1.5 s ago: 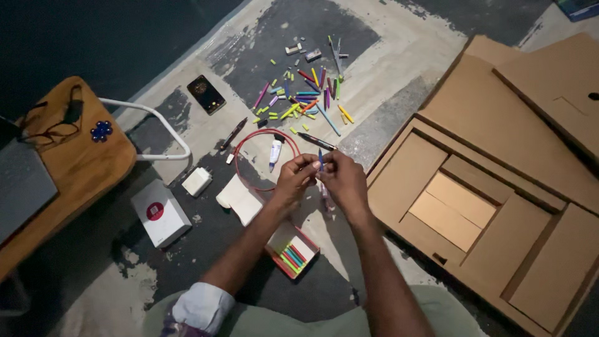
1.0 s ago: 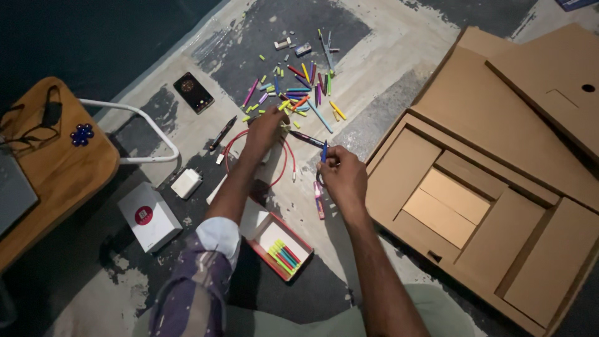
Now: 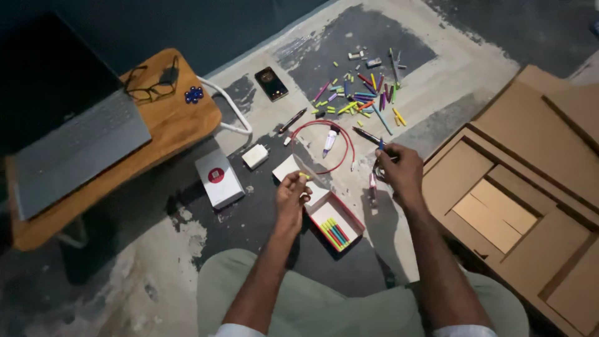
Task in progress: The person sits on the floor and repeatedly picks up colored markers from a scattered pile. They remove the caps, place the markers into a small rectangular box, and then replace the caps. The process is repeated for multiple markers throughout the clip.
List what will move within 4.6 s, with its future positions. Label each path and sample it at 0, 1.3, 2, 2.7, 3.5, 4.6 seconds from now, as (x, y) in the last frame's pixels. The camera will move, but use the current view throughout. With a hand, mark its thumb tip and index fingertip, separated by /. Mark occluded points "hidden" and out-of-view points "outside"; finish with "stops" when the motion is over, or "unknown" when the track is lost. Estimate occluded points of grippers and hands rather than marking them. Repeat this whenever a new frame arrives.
blue marker: (381, 146) (318, 182) (324, 182) (321, 184) hidden (341, 235)
lime green marker cap: (304, 175) (313, 180) (316, 181) (314, 182) hidden (331, 225)
right hand: (379, 153)/(379, 153) (320, 188)/(320, 181) (323, 186)/(324, 180) (322, 188)/(322, 183) (335, 234)/(338, 232) (351, 185)/(352, 190)

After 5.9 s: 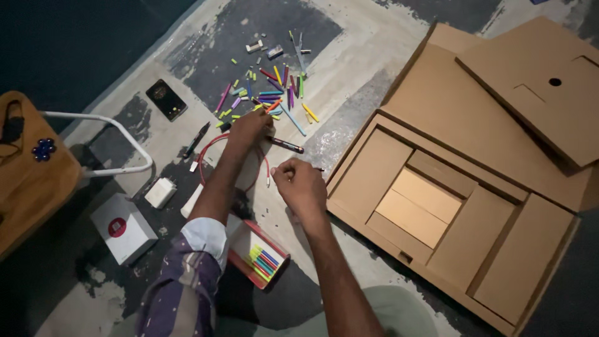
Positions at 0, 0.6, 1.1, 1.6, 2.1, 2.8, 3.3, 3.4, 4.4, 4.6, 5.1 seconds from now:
golden yellow marker: (310, 112) (310, 112) (310, 112) (306, 122) (231, 197) (183, 232) (181, 237) (181, 239) (186, 239) (189, 239) (192, 238)
lime green marker cap: hidden (288, 160) (310, 158) (313, 155) (279, 177) (229, 208) (215, 213) (212, 218) (205, 231) (209, 231) (210, 230)
left hand: (266, 129)/(268, 125) (291, 164)/(289, 158) (302, 110)/(295, 119) (304, 105)/(296, 113) (220, 183)/(225, 185) (191, 233)/(195, 221) (188, 237)/(193, 226) (188, 239)/(193, 228) (194, 241)/(199, 230) (196, 239)/(200, 232) (200, 239)/(200, 232)
right hand: (273, 170)/(281, 173) (294, 158)/(297, 159) (317, 153)/(316, 154) (319, 151)/(319, 152) (319, 149)/(320, 148) (228, 214)/(227, 205) (214, 219)/(215, 210) (211, 223)/(211, 212) (205, 237)/(203, 227) (210, 237)/(210, 228) (212, 236)/(210, 228)

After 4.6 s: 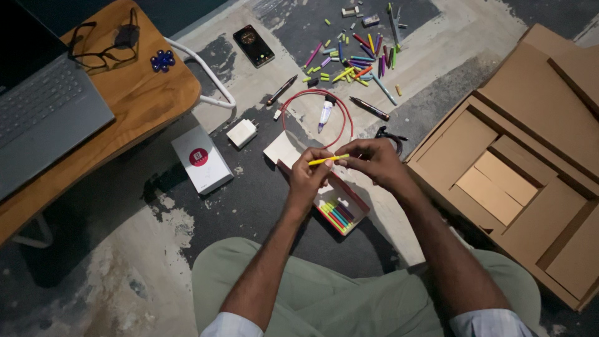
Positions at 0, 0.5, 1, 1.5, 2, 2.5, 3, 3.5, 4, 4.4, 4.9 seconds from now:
golden yellow marker: (324, 160) (324, 160) (326, 162) (325, 164) (325, 157) (343, 173) (349, 190) (353, 206) stops
lime green marker cap: (343, 156) (341, 157) (341, 159) (338, 162) (343, 152) (348, 158) (344, 179) (341, 197) stops
left hand: (330, 161)/(331, 157) (329, 163)/(327, 158) (331, 163)/(328, 160) (331, 165)/(326, 161) (326, 160)/(327, 153) (294, 147)/(312, 153) (291, 150)/(306, 157) (312, 156)/(316, 161) (336, 164)/(334, 158) (332, 106)/(331, 100) (315, 75)/(317, 67)
right hand: (343, 162)/(340, 155) (344, 162)/(339, 155) (343, 162)/(339, 155) (340, 163)/(336, 158) (340, 161)/(336, 151) (344, 168)/(348, 164) (344, 201)/(351, 193) (392, 138)/(396, 149) (385, 126)/(383, 131) (382, 125)/(376, 131) (380, 122)/(375, 129)

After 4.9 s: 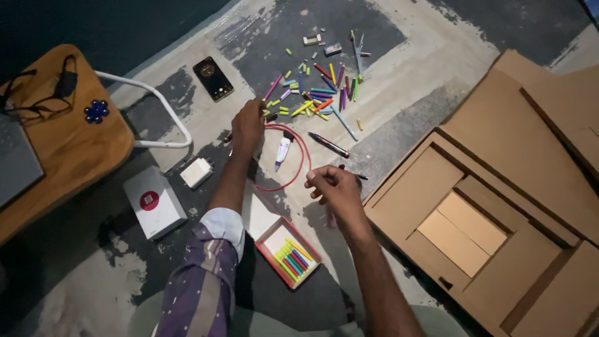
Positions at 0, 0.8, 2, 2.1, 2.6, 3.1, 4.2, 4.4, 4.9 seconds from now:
neon yellow marker: (302, 108) (302, 108) (271, 199) (261, 208) (258, 198) (262, 201) (272, 203) (272, 205) (274, 209)
lime green marker cap: hidden (315, 175) (326, 167) (318, 170) (290, 195) (288, 196) (288, 200) (289, 201) (292, 204)
left hand: (262, 115)/(263, 107) (317, 182)/(310, 168) (271, 206)/(270, 196) (263, 217)/(262, 209) (256, 203)/(256, 195) (258, 207)/(261, 197) (269, 212)/(270, 200) (269, 213)/(270, 203) (269, 217)/(273, 205)
right hand: (312, 174)/(310, 180) (319, 176)/(320, 170) (325, 168)/(326, 161) (318, 173)/(320, 165) (291, 200)/(288, 190) (288, 201)/(287, 191) (288, 208)/(288, 197) stops

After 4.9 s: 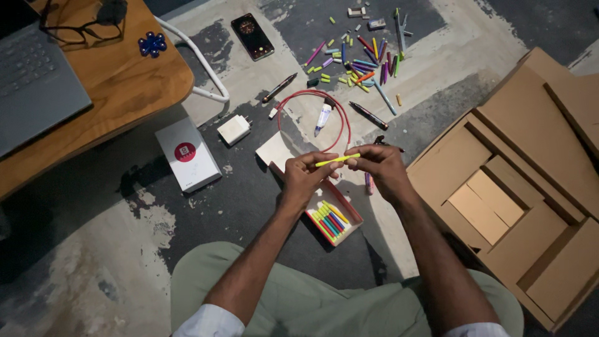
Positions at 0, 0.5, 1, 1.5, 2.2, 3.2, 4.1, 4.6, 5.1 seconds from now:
neon yellow marker: (332, 161) (328, 157) (327, 156) (328, 158) (328, 158) (338, 162) (341, 190) (348, 209) (344, 206)
lime green marker cap: (353, 156) (348, 154) (342, 152) (341, 152) (340, 153) (337, 143) (332, 179) (338, 200) (332, 198)
left hand: (335, 165)/(336, 156) (331, 160)/(334, 156) (333, 158)/(335, 155) (334, 159)/(336, 158) (334, 158)/(334, 159) (336, 165)/(342, 158) (334, 175)/(333, 170) (340, 193)/(338, 190) (329, 169)/(327, 165)
right hand: (351, 161)/(348, 153) (348, 159)/(342, 152) (346, 154)/(337, 145) (346, 153)/(337, 145) (342, 154)/(334, 143) (362, 139)/(350, 140) (364, 152)/(364, 152) (389, 142)/(387, 146) (386, 143)/(387, 141)

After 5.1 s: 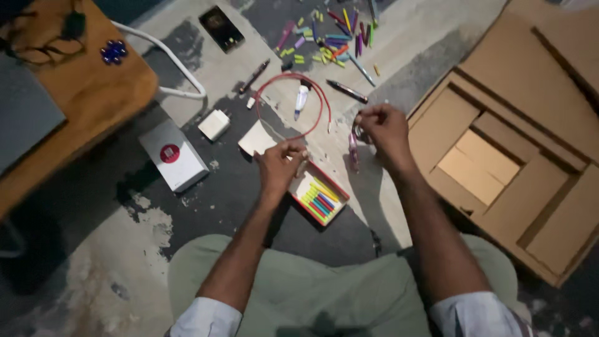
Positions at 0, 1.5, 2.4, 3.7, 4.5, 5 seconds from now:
orange marker: (341, 51) (341, 51) (341, 51) (304, 147) (297, 156) (300, 155)
lime green marker cap: hidden hidden hidden (376, 90) (329, 142) (318, 145)
left hand: (305, 153)/(303, 149) (307, 62)/(308, 49) (353, 68)/(353, 61) (300, 152)/(298, 147) (293, 163)/(290, 158) (295, 162)/(292, 157)
right hand: (358, 119)/(360, 118) (362, 98)/(357, 102) (383, 93)/(379, 99) (384, 86)/(378, 89) (338, 142)/(337, 140) (327, 142)/(325, 140)

